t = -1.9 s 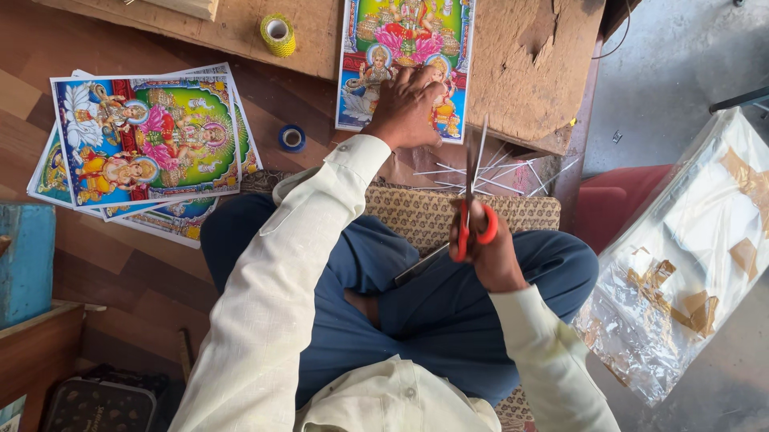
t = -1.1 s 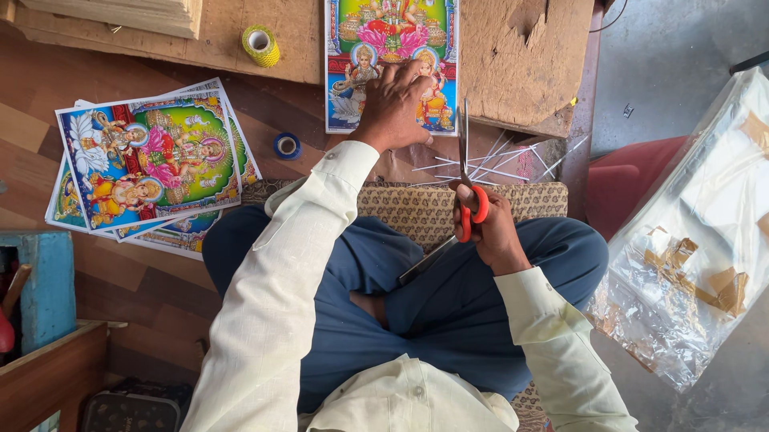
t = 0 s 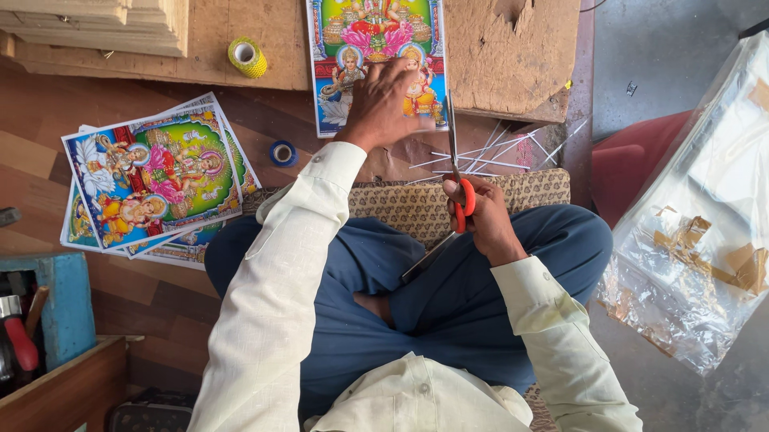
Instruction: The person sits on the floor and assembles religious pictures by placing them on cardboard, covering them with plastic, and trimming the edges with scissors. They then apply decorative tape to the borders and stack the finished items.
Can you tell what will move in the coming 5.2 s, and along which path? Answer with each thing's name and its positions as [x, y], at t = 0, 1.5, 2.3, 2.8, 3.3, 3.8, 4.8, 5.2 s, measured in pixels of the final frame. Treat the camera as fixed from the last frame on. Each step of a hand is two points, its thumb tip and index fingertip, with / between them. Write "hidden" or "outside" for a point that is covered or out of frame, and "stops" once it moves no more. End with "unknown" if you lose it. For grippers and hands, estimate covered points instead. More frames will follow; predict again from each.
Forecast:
red-handled scissors: [457, 175] [453, 162] [454, 164] [453, 150] [454, 144] [454, 133] [451, 101] [450, 94]
left hand: [423, 130]/[414, 72] [385, 86]/[416, 52] [417, 96]/[419, 51] [413, 97]/[419, 51] [415, 97]/[420, 51] [416, 97]/[421, 52] [418, 93]/[422, 53] [402, 84]/[423, 50]
right hand: [448, 182]/[445, 189] [444, 168]/[441, 177] [443, 175]/[444, 180] [443, 157]/[444, 168] [445, 153]/[443, 160] [442, 146]/[442, 149] [442, 106]/[447, 126] [441, 100]/[448, 121]

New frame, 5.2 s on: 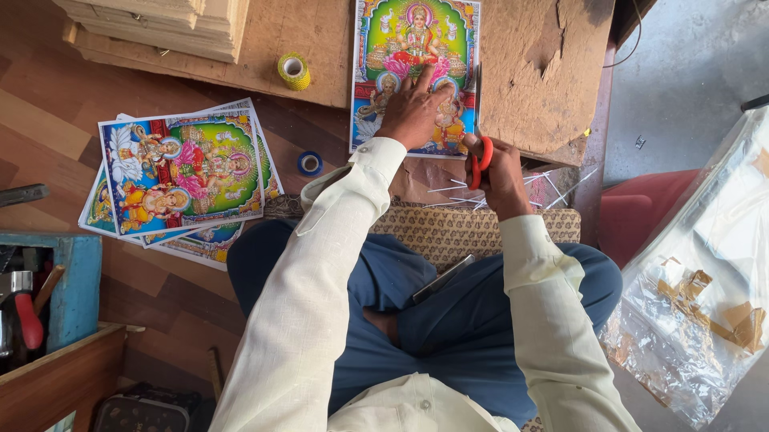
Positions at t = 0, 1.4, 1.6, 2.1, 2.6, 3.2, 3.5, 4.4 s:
red-handled scissors: [477, 130] [480, 96] [480, 88] [480, 87] [482, 73] [481, 62] [483, 63] [573, 84]
right hand: [469, 134]/[472, 154] [472, 100]/[472, 115] [474, 92]/[471, 106] [473, 93]/[472, 104] [475, 77]/[472, 92] [477, 65]/[475, 79] [476, 66]/[478, 84] [557, 93]/[581, 79]

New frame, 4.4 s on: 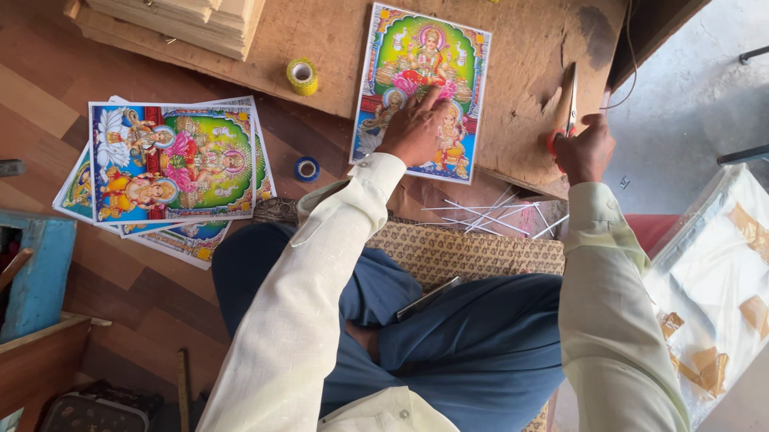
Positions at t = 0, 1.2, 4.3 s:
left hand: [435, 139]/[446, 100] [436, 142]/[444, 98] [413, 50]/[402, 57]
right hand: [553, 128]/[577, 118] [474, 166]/[479, 166] [421, 186]/[419, 159]

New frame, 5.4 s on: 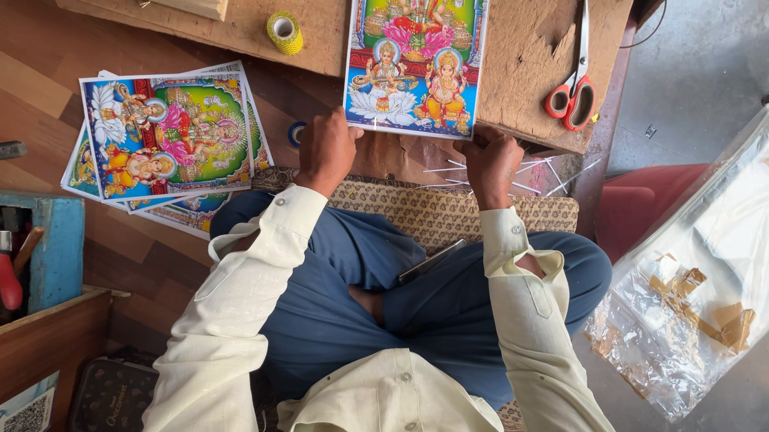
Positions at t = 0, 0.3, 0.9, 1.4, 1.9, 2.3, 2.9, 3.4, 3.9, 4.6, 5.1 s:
yellow decorative tape roll: [285, 32] [285, 32] [285, 32] [285, 32] [285, 32] [285, 29] [418, 189] [413, 185] [382, 162] [330, 142] [331, 139]
left hand: [360, 129]/[349, 125] [362, 126]/[349, 124] [364, 124]/[348, 120] [354, 128]/[353, 122] [342, 119]/[338, 96] [302, 55]/[286, 25] [402, 196]/[410, 179] [407, 194]/[406, 178] [399, 172]/[378, 160] [352, 144]/[342, 134] [353, 139]/[346, 133]
right hand: [458, 144]/[472, 129] [459, 143]/[473, 130] [462, 139]/[474, 125] [476, 135]/[485, 118] [480, 136]/[496, 115] [426, 188]/[430, 173] [447, 179]/[422, 164] [430, 176]/[427, 172] [453, 144]/[452, 153] [482, 146]/[476, 153] [482, 143]/[477, 151]

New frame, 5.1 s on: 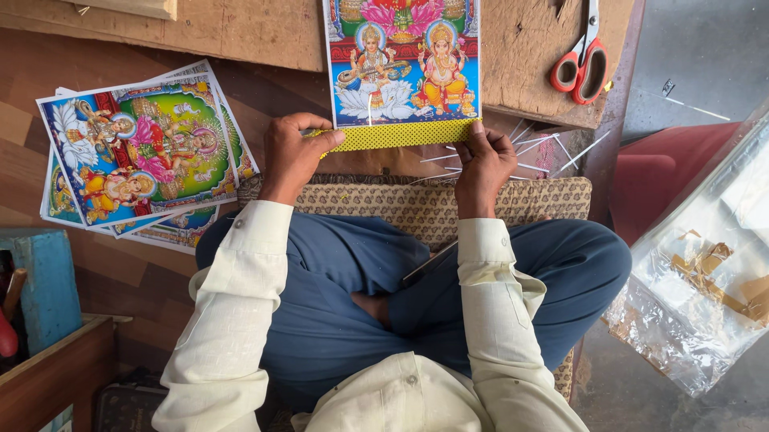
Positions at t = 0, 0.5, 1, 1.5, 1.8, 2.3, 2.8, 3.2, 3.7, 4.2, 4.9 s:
yellow decorative tape roll: [315, 140] [323, 136] [322, 134] [326, 137] [335, 135] [340, 134] [358, 135] hidden hidden hidden [352, 129]
left hand: [340, 134]/[332, 127] [343, 128]/[332, 127] [344, 127]/[332, 126] [346, 124]/[342, 125] [356, 123]/[351, 122] [360, 117]/[354, 118] [359, 112]/[339, 90] [387, 123]/[361, 69] [395, 122]/[359, 68] [413, 119]/[367, 76] [355, 118]/[322, 66]
right hand: [482, 123]/[477, 132] [484, 120]/[482, 129] [485, 119]/[483, 129] [483, 113]/[489, 110] [501, 100]/[506, 93] [401, 151]/[411, 110] [460, 101]/[481, 76] [463, 114]/[475, 76] [472, 116]/[474, 75] [438, 121]/[467, 90] [564, 59]/[586, 45]

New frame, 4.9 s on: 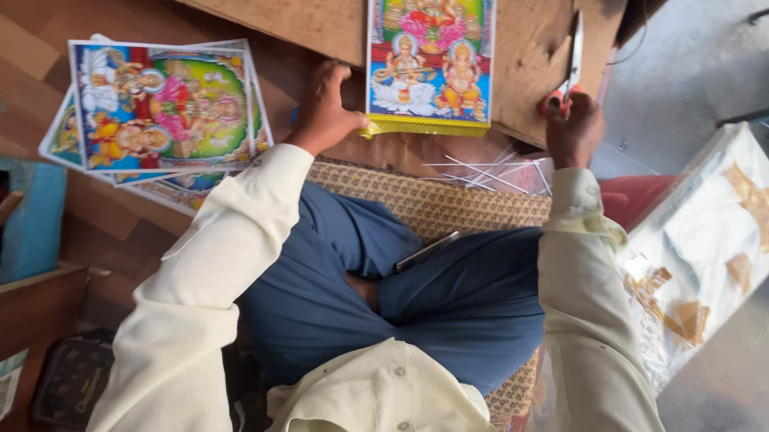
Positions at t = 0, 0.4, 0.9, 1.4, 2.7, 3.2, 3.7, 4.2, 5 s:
red-handled scissors: [571, 82] [565, 90] [563, 97] [397, 208] [399, 191] [397, 191] [390, 201] [397, 199] [397, 199]
deity picture on cardboard: [430, 48] [430, 48] [430, 48] [430, 48] [430, 48] [430, 48] [430, 48] [430, 48] [576, 198]
yellow decorative tape roll: [364, 127] [358, 124] [343, 123] [367, 135] [369, 138] [368, 139] [359, 138] [325, 19] [323, 24]
left hand: [368, 118]/[350, 67] [368, 141]/[365, 87] [363, 113]/[366, 107] [384, 125]/[388, 111] [381, 129]/[385, 102] [383, 127]/[388, 99] [368, 132]/[368, 100] [337, 37]/outside [415, 81]/[423, 86]
right hand: [548, 101]/[565, 93] [545, 112]/[567, 113] [562, 91]/[550, 102] [404, 215]/[387, 215] [391, 205]/[389, 189] [387, 206]/[386, 188] [378, 223]/[390, 198] [420, 164]/[425, 149] [581, 276]/[576, 253]

